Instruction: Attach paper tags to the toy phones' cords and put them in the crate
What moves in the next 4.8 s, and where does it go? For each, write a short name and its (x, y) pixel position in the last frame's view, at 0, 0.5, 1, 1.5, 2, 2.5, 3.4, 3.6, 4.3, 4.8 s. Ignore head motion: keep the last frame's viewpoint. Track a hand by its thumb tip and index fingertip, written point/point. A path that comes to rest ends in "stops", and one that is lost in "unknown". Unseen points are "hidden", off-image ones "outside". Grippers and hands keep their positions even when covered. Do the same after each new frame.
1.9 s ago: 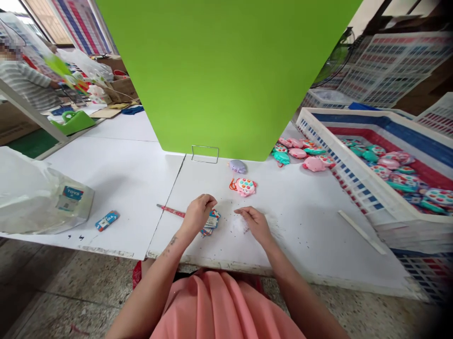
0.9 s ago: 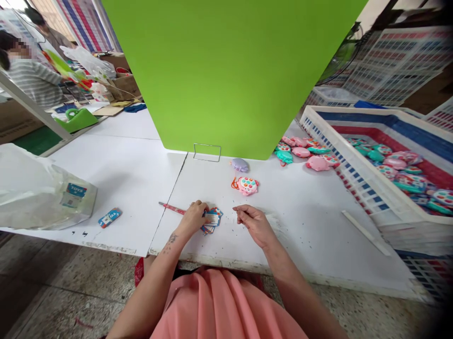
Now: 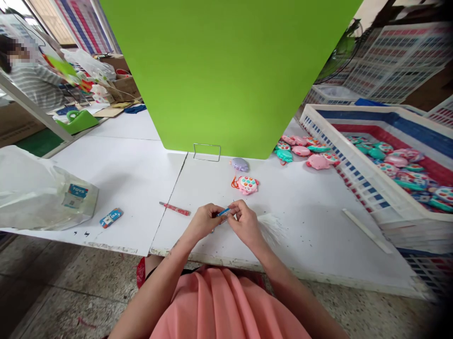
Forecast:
pink toy phone: (248, 185) (248, 185) (248, 185) (248, 185) (248, 185) (247, 189) (244, 189) (248, 191) (249, 197) (245, 197)
purple toy phone: (241, 165) (241, 165) (241, 165) (241, 165) (241, 165) (237, 172) (229, 178) stops
blue paper tag: (224, 212) (227, 212) (231, 215) (232, 217) (244, 220) (247, 220) (245, 218) (246, 212) (247, 217) (243, 214)
red-orange cord loop: (235, 183) (235, 183) (235, 183) (235, 183) (235, 183) (230, 195) (223, 195) stops
left hand: (224, 216)/(227, 216) (223, 216)/(229, 213) (223, 218)/(231, 217) (228, 214)/(228, 219) (232, 192)/(233, 184) (225, 196)/(225, 195) (233, 192)/(234, 195) (238, 191)/(237, 195) (247, 203)/(248, 207) (246, 205)/(253, 202)
right hand: (231, 215)/(229, 208) (235, 216)/(230, 208) (232, 216)/(232, 208) (232, 220)/(228, 215) (246, 220)/(245, 224) (249, 219)/(248, 223) (247, 217)/(245, 220) (248, 208)/(248, 214) (247, 207)/(248, 212) (246, 203)/(245, 204)

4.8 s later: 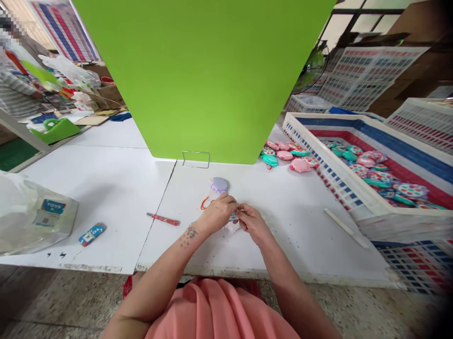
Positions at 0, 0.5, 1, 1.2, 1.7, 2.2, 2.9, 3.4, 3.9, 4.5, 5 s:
pink toy phone: (233, 203) (229, 203) (225, 203) (226, 203) (226, 205) (226, 205) (225, 204) (225, 206) (280, 188) (323, 174) hidden
blue paper tag: (233, 220) (232, 225) hidden hidden hidden hidden hidden hidden (230, 228) (344, 168) hidden
left hand: (235, 211)/(241, 208) (236, 214)/(240, 216) (239, 225)/(240, 224) (241, 225)/(241, 226) (224, 211)/(224, 210) (222, 212)/(223, 210) (224, 213)/(224, 212) (225, 212)/(224, 211) (225, 212)/(223, 209) (225, 232)/(228, 222) (221, 227)/(227, 222)
right hand: (235, 209)/(234, 210) (232, 211)/(233, 211) (231, 212)/(231, 211) (231, 212)/(231, 211) (229, 212)/(225, 212) (228, 212)/(223, 213) (228, 213)/(223, 215) (229, 214)/(225, 216) (232, 210)/(230, 214) (345, 161)/(340, 170) (237, 217)/(234, 203)

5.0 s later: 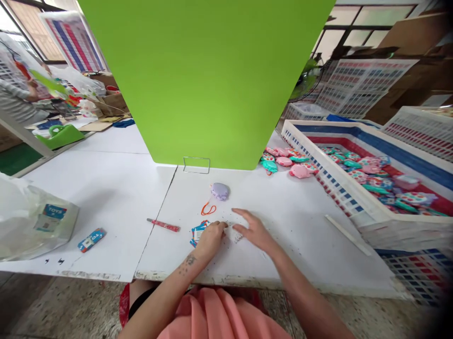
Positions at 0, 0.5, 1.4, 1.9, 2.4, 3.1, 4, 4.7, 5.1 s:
blue paper tag: hidden hidden (202, 229) (200, 226) (198, 223) (201, 223) (211, 223) (212, 221) (218, 222)
clear plastic tag fastener: hidden hidden (234, 211) (220, 218) (216, 224) (214, 223) (216, 218) (214, 219) hidden
left hand: (221, 233)/(227, 228) (220, 229)/(225, 227) (201, 235)/(201, 227) (199, 233)/(197, 228) (195, 229)/(199, 224) (196, 222)/(198, 223) (208, 226)/(210, 227) (213, 222)/(214, 221) (215, 221)/(217, 222)
right hand: (237, 223)/(234, 209) (224, 233)/(219, 227) (238, 212)/(236, 209) (225, 221)/(221, 218) (220, 228)/(217, 225) (217, 227)/(214, 224) (218, 225)/(217, 215) (215, 223)/(218, 217) (216, 228)/(215, 227)

